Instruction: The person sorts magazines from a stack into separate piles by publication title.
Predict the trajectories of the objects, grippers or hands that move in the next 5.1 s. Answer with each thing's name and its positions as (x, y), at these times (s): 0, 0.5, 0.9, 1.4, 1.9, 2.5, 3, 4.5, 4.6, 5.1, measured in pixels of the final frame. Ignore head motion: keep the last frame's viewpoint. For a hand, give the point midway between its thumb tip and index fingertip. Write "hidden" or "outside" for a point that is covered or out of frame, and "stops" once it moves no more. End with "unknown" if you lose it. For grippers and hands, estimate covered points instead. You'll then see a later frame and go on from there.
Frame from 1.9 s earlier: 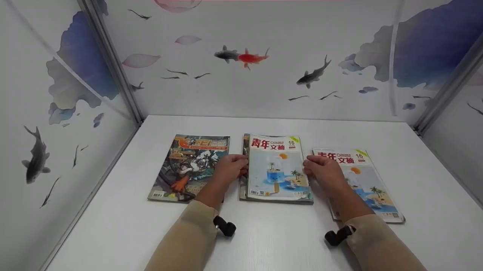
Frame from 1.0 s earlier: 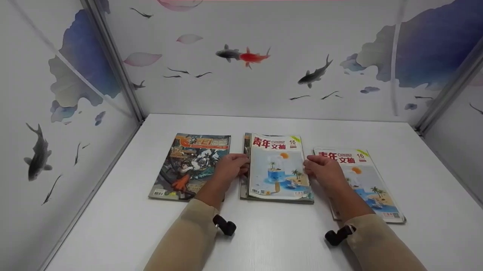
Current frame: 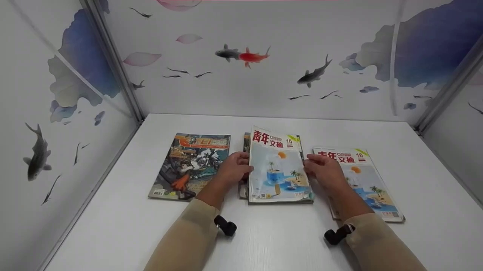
white magazine with beach cover: (278, 165) (279, 161) (287, 162) (329, 169) (361, 181) stops
left hand: (256, 161) (256, 161) (263, 159) (302, 165) (332, 178) (327, 175) (292, 157) (250, 157) stops
right hand: (308, 159) (307, 159) (315, 156) (355, 160) (382, 171) (390, 171) (348, 159) (308, 158) stops

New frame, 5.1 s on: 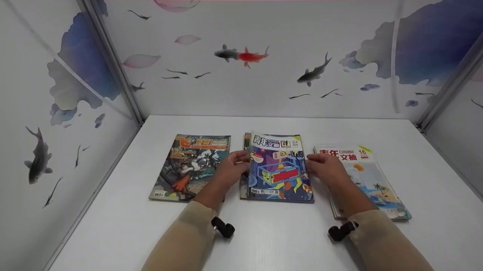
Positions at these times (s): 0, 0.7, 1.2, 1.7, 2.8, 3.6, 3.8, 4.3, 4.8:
purple cartoon-cover magazine: (279, 166) (281, 167) (279, 164) (279, 162) (297, 164) (353, 175) (361, 180) stops
left hand: (253, 158) (256, 162) (256, 162) (255, 163) (272, 161) (324, 172) (333, 177) (331, 179) (322, 172)
right hand: (309, 159) (309, 159) (309, 159) (309, 157) (324, 153) (381, 164) (390, 167) (394, 170) (385, 163)

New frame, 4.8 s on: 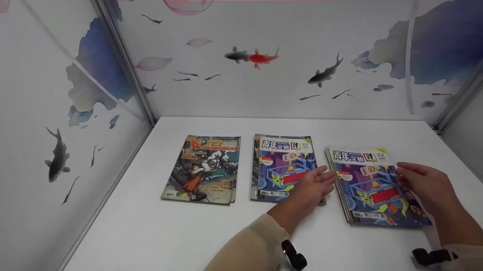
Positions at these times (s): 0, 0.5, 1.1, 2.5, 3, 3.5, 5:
purple cartoon-cover magazine: (287, 167) (287, 167) (287, 167) (288, 168) (290, 168) (289, 168) (306, 161)
left hand: (333, 174) (293, 158) (253, 151) (261, 160) (265, 161) (266, 164) (279, 161)
right hand: (399, 165) (353, 156) (321, 149) (320, 162) (320, 163) (321, 162) (336, 155)

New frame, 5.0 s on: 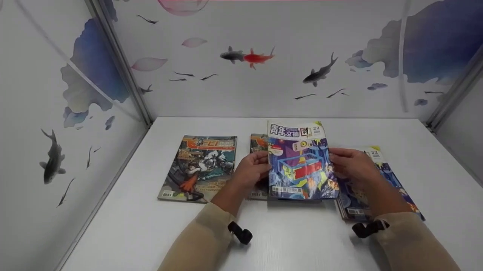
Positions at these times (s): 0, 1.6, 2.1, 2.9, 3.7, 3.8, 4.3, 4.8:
purple cartoon-cover magazine: (301, 160) (373, 183) stops
comic magazine with orange title: (259, 149) (259, 149) (259, 149) (259, 149) (259, 149) (259, 149) (284, 165) (284, 167)
left hand: (275, 159) (341, 183) (336, 178) (280, 155) (250, 156) (250, 157) (251, 158) (257, 163)

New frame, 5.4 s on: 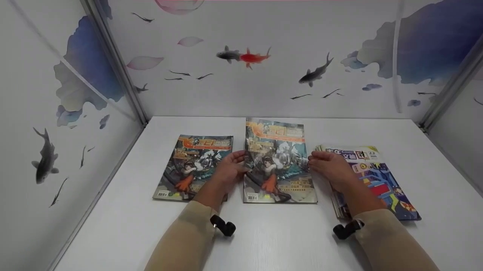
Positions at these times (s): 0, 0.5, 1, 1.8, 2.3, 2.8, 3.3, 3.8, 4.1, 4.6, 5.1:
comic magazine with orange title: (278, 160) (277, 159) (259, 163) (197, 165) (196, 168) stops
left hand: (251, 161) (248, 156) (230, 153) (174, 159) (166, 160) (166, 158) (194, 152) (232, 151) (245, 152) (250, 159) (256, 164)
right hand: (313, 158) (312, 155) (294, 156) (236, 159) (234, 163) (238, 162) (265, 159) (303, 155) (315, 154) (313, 158) (311, 159)

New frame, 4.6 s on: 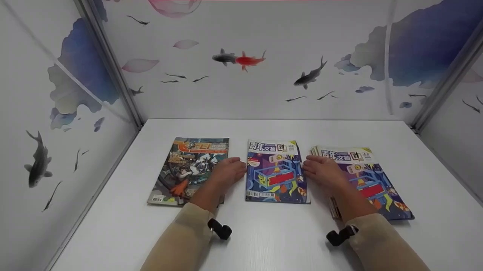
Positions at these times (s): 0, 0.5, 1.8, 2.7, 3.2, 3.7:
purple cartoon-cover magazine: (276, 170) (276, 171) (274, 165) (321, 167) (361, 174) hidden
left hand: (246, 161) (253, 165) (253, 163) (295, 165) (329, 172) unknown
right hand: (308, 159) (306, 160) (307, 158) (348, 157) unknown

